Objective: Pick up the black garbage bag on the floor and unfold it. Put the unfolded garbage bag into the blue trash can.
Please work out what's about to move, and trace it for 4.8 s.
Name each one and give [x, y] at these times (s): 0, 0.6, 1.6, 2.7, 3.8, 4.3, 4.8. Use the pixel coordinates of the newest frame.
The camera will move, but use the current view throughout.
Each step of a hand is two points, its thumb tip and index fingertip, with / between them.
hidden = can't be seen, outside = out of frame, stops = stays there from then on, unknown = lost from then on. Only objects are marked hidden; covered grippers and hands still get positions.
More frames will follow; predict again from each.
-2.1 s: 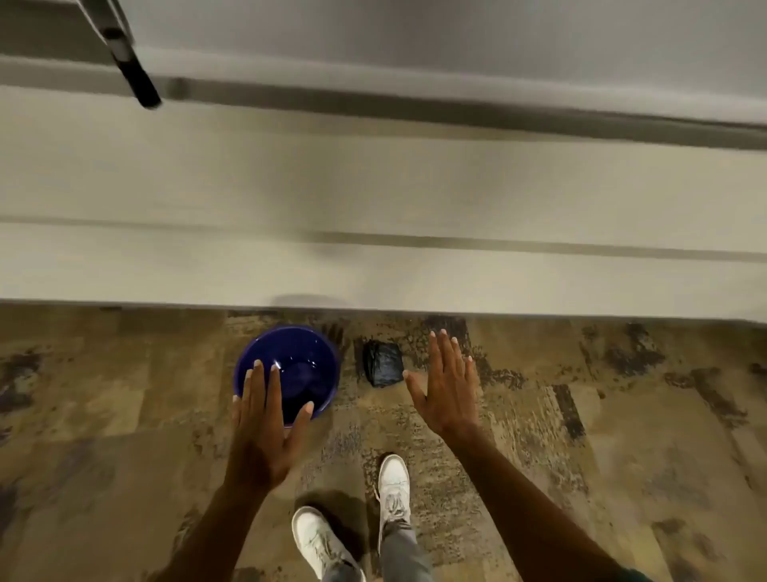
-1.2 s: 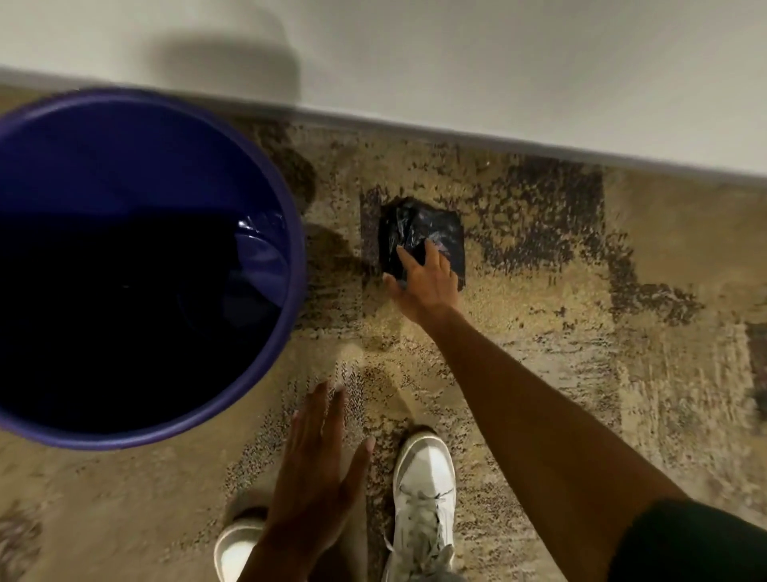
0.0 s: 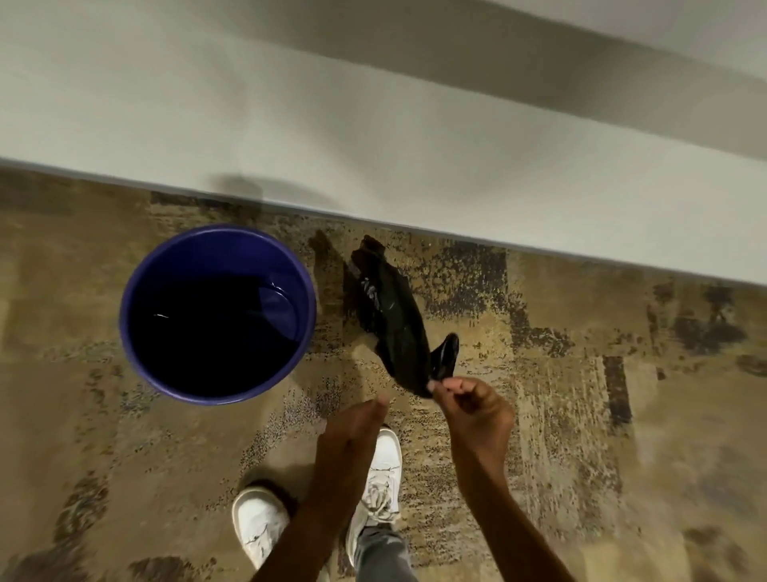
black garbage bag: [399, 326] [351, 415] [348, 447] outside [212, 332] [219, 289] [214, 272]
left hand: [384, 397]/[391, 426] [349, 425]/[360, 424] [344, 479]/[348, 492] unknown
right hand: [432, 390]/[440, 387] [429, 466]/[449, 454] [335, 491]/[348, 456] [627, 185]/[534, 180] [319, 238]/[313, 228] [273, 198]/[268, 210] [274, 222]/[293, 235]

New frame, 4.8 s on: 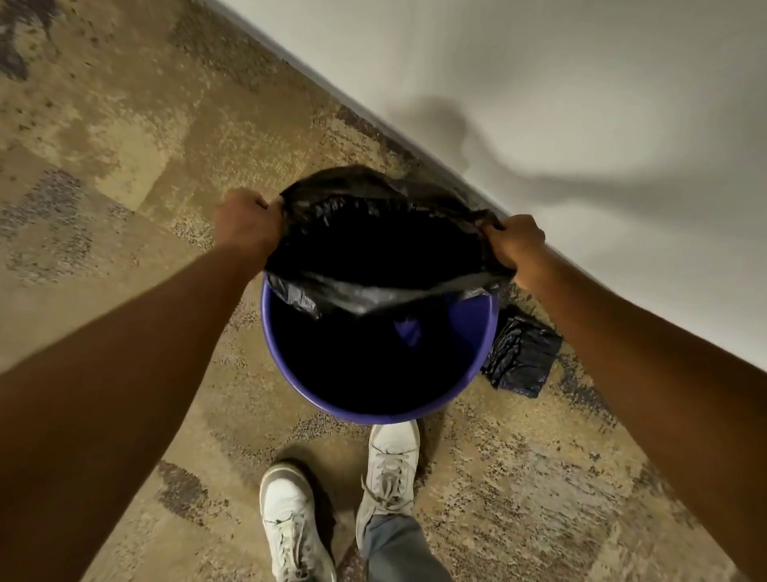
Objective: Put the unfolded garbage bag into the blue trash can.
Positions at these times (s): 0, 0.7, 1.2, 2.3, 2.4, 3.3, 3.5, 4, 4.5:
black garbage bag: [383, 244] [378, 277] [377, 294] [386, 316] [384, 315] [381, 298] [390, 297] [408, 289] [388, 300]
left hand: [278, 195]/[274, 219] [267, 251]/[261, 280] [277, 362]/[270, 361] [326, 433]/[323, 429] [321, 423]/[319, 417] [333, 349]/[275, 307] [318, 368]/[277, 312] [312, 371]/[277, 315] [399, 322]/[408, 289]
right hand: [482, 218]/[499, 248] [500, 279]/[500, 290] [500, 358]/[492, 345] [477, 400]/[477, 390] [475, 402]/[477, 391] [364, 315]/[365, 293] [362, 315]/[373, 292] [371, 322]/[382, 305] [402, 292]/[409, 269]

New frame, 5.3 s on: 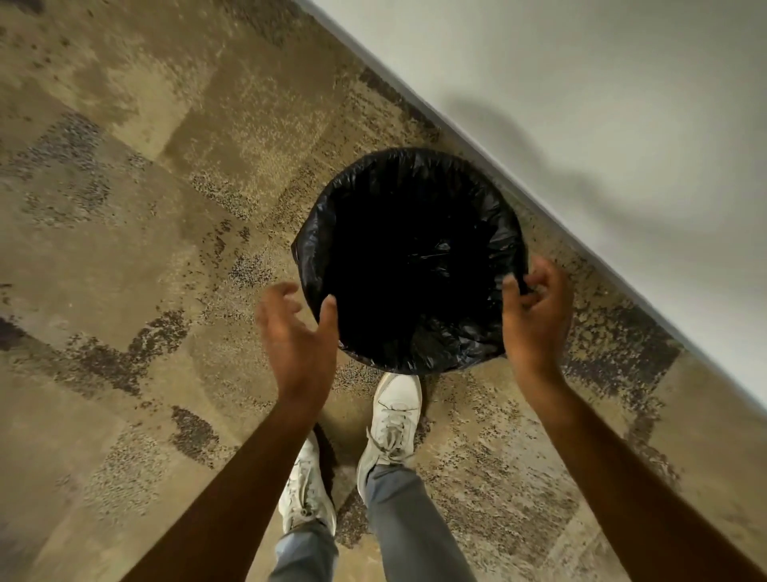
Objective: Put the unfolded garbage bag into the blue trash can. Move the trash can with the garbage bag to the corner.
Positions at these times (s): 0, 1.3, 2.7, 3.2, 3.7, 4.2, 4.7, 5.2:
black garbage bag: [412, 259] outside hidden hidden hidden outside outside outside
blue trash can: [412, 262] hidden hidden hidden hidden hidden outside outside
right hand: [512, 275]/[533, 258] outside/[58, 554] unknown

